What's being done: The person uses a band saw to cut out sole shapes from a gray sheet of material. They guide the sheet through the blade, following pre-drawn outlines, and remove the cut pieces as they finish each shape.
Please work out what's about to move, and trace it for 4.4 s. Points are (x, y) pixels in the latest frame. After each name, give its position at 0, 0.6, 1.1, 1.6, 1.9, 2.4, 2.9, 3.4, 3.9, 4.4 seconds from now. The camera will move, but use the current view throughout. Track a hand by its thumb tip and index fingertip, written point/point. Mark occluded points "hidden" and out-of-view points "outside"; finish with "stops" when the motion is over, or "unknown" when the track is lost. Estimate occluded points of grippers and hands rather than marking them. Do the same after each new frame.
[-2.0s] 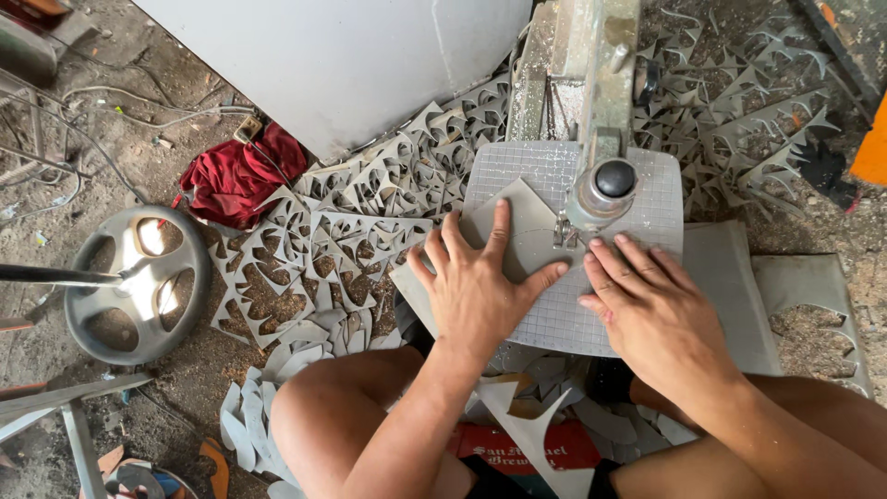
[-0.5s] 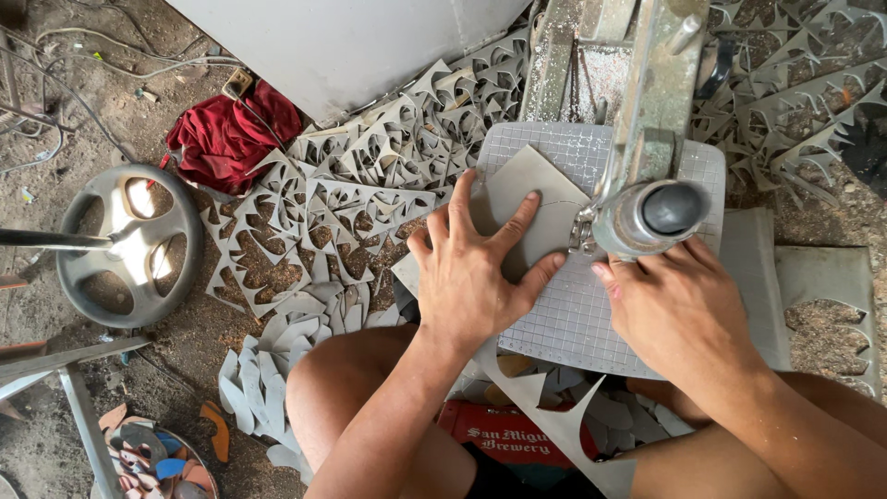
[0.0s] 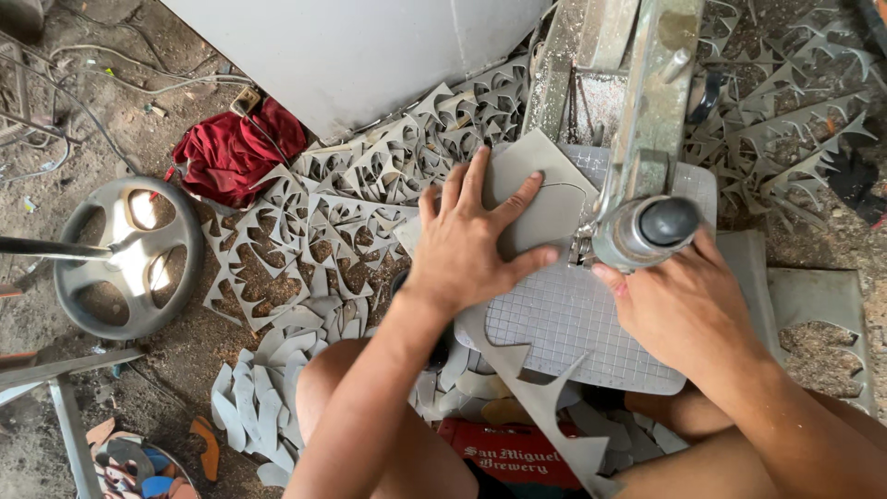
gray sheet with scalloped cutouts: (541, 215) (522, 178) (552, 170) (554, 174) (578, 175) (583, 185) (581, 179) (583, 170) (583, 167) (590, 158)
gray sole piece with yellowish underside: hidden (461, 183) (584, 450) hidden hidden hidden hidden hidden hidden hidden
left hand: (556, 254)/(535, 179) (436, 207)/(441, 194) (567, 461)/(559, 426) (587, 359)/(596, 314) (552, 352)/(559, 322) (549, 350)/(553, 315) (546, 343)/(552, 310) (551, 330)/(556, 304) (544, 323)/(557, 293) (556, 307)/(559, 282)
right hand: (608, 275)/(613, 262) (637, 257)/(604, 242) (636, 318)/(630, 284) (652, 338)/(662, 281) (626, 351)/(632, 284) (601, 361)/(614, 300) (601, 355)/(611, 294) (604, 346)/(613, 284) (605, 332)/(613, 277) (606, 321)/(616, 270)

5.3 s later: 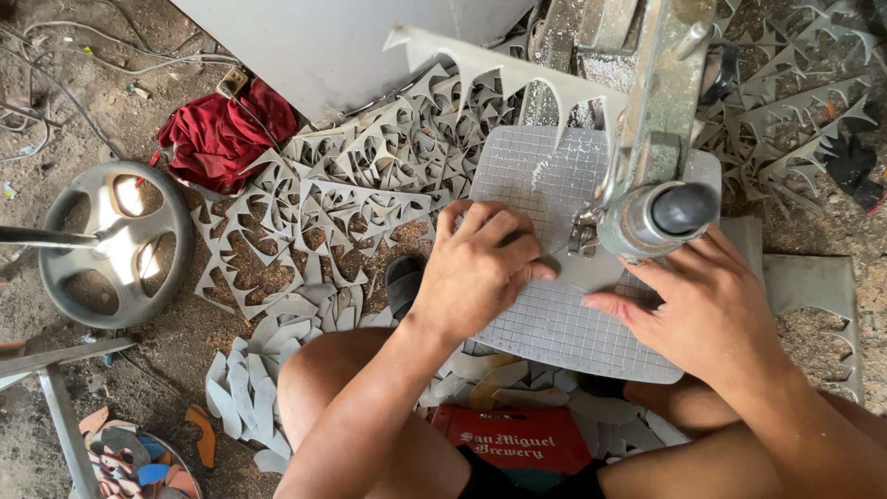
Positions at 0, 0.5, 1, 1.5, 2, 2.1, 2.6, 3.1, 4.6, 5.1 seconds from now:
gray sheet with scalloped cutouts: (589, 263) (596, 268) (714, 186) (722, 167) (726, 166) (729, 170) (725, 180) (732, 164) (712, 188) (716, 205)
small gray offcut: hidden hidden hidden hidden hidden hidden (550, 175) (548, 173) (549, 158) (554, 155)
left hand: (552, 278)/(538, 254) (547, 256)/(536, 223) (549, 242)/(545, 207) (548, 225)/(548, 190) (548, 220)/(548, 181) (546, 224)/(547, 184) (548, 255)/(553, 223) (550, 255)/(554, 221) (558, 253)/(560, 199) (555, 249)/(565, 200)
right hand: (595, 306)/(617, 250) (629, 280)/(638, 249) (633, 266)/(628, 249) (630, 245)/(643, 221) (639, 245)/(640, 212) (635, 250)/(638, 216) (626, 269)/(637, 249) (618, 275)/(636, 222) (734, 117)/(748, 100) (726, 137)/(739, 117)

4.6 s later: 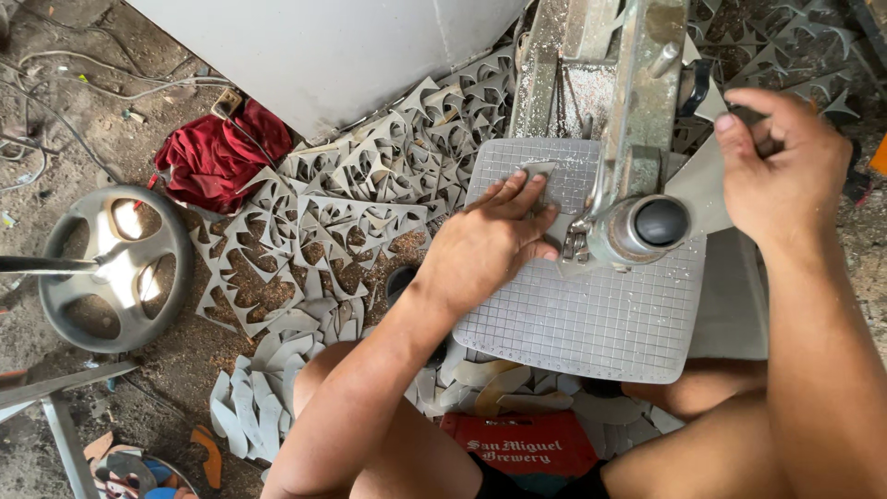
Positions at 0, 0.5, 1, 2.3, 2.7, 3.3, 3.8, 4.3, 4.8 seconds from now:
gray sheet with scalloped cutouts: (700, 191) (704, 208) (661, 279) (589, 321) (600, 312) (599, 297) (602, 287) (608, 294) (613, 293)
left hand: (555, 260)/(554, 208) (552, 256)/(559, 208) (543, 266)/(543, 227) (554, 303)/(555, 250) (550, 289)/(552, 242) (551, 271)/(554, 226) (548, 260)/(552, 212) (549, 246)/(555, 199) (552, 233)/(558, 186)
right hand: (717, 123)/(729, 106) (711, 141)/(722, 122) (677, 267)/(708, 240) (585, 393)/(582, 347) (615, 364)/(608, 323) (617, 343)/(610, 305) (621, 326)/(613, 287) (609, 330)/(614, 276) (602, 323)/(617, 272)

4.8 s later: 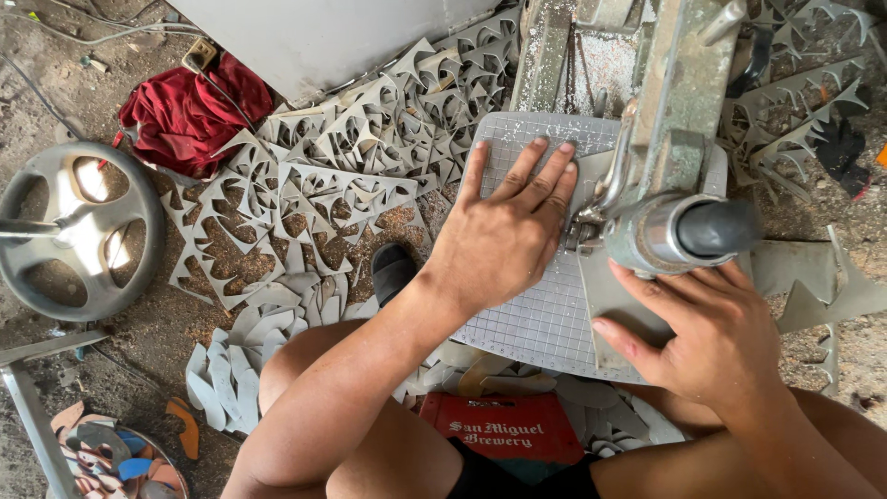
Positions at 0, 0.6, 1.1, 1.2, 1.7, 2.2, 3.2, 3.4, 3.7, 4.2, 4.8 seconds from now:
gray sheet with scalloped cutouts: (617, 291) (612, 287) (610, 287) (611, 288) (603, 283) (595, 281) (597, 304) (592, 304) (595, 306) (595, 295) (595, 278)
left hand: (555, 222)/(565, 170) (562, 213)/(578, 162) (563, 210)/(583, 157) (564, 209)/(583, 154) (567, 198)/(596, 142) (561, 209)/(578, 163) (558, 358)/(554, 307) (558, 354)/(551, 303) (560, 344)/(553, 297) (562, 331)/(556, 287) (561, 307)/(555, 270)
right hand: (602, 322)/(622, 268) (593, 312)/(615, 261) (585, 305)/(613, 256) (585, 303)/(613, 254) (580, 296)/(611, 249) (574, 294)/(613, 248) (584, 355)/(594, 280) (580, 352)/(593, 278) (580, 348)/(597, 269) (583, 333)/(604, 253) (584, 310)/(611, 246)

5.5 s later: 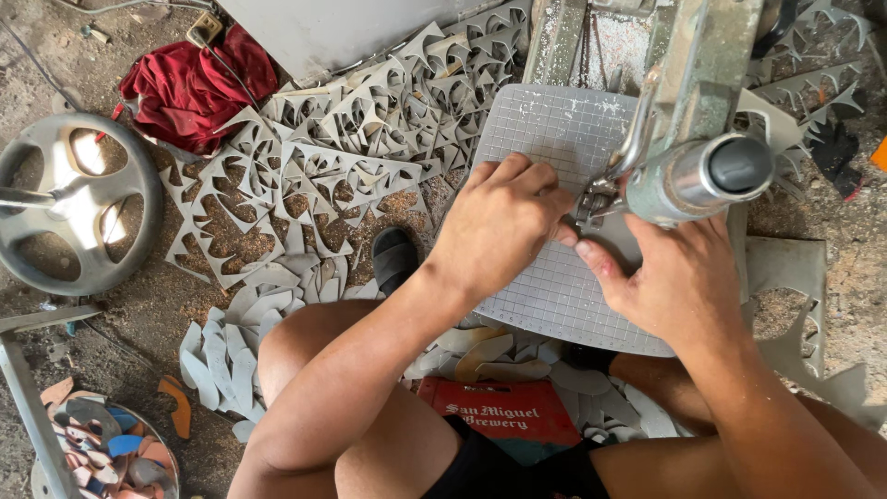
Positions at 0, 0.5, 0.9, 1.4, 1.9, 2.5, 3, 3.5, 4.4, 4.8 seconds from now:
gray sheet with scalloped cutouts: (614, 236) (615, 232) (636, 250) (644, 266) (630, 272) (619, 269) (619, 243) (618, 236) (593, 239) (573, 228)
left hand: (568, 240)/(565, 205) (570, 226)/(567, 180) (568, 225)/(567, 175) (572, 211)/(565, 158) (577, 187)/(561, 127) (651, 389)/(601, 305) (618, 383)/(592, 294) (581, 377)/(575, 288) (452, 285)/(503, 258) (463, 270)/(504, 243)
right hand: (586, 253)/(625, 210) (585, 247)/(622, 193) (621, 270)/(626, 182) (614, 268)/(629, 210) (604, 261)/(637, 203) (601, 256)/(643, 199) (618, 261)/(670, 210) (611, 258)/(673, 210) (620, 274)/(642, 244) (618, 268)/(639, 242)

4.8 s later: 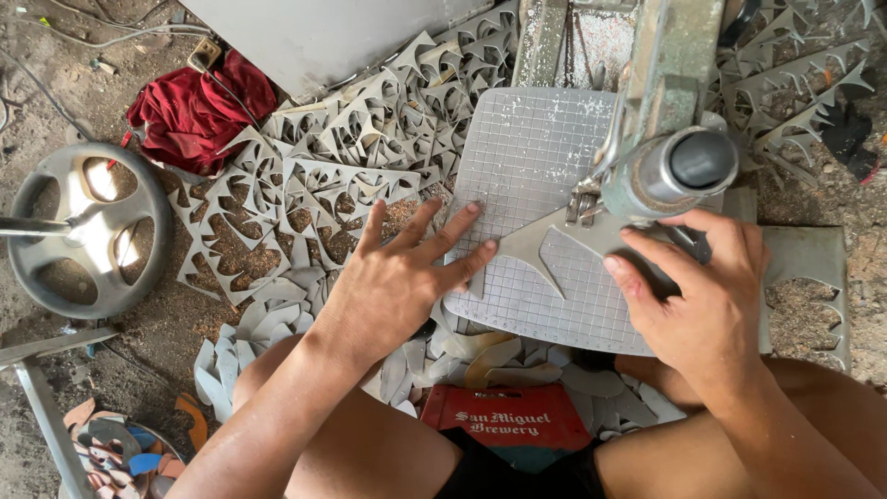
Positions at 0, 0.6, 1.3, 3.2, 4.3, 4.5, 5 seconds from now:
gray sheet with scalloped cutouts: (561, 229) (533, 224) (351, 63) hidden hidden hidden hidden
rectangular gray sheet with drawn outlines: (741, 205) (741, 205) (741, 205) outside (473, 369) (468, 350) (435, 272)
left hand: (453, 277)/(493, 248) (457, 258)/(498, 230) (338, 161)/(334, 129) (681, 497)/(662, 441) (378, 434)/(369, 410) (365, 417)/(363, 397) (322, 287)/(238, 255)
right hand: (610, 267)/(629, 239) (610, 252)/(642, 231) (642, 318)/(661, 287) outside (644, 369)/(622, 310) (641, 363)/(620, 308) (575, 355)/(583, 299)

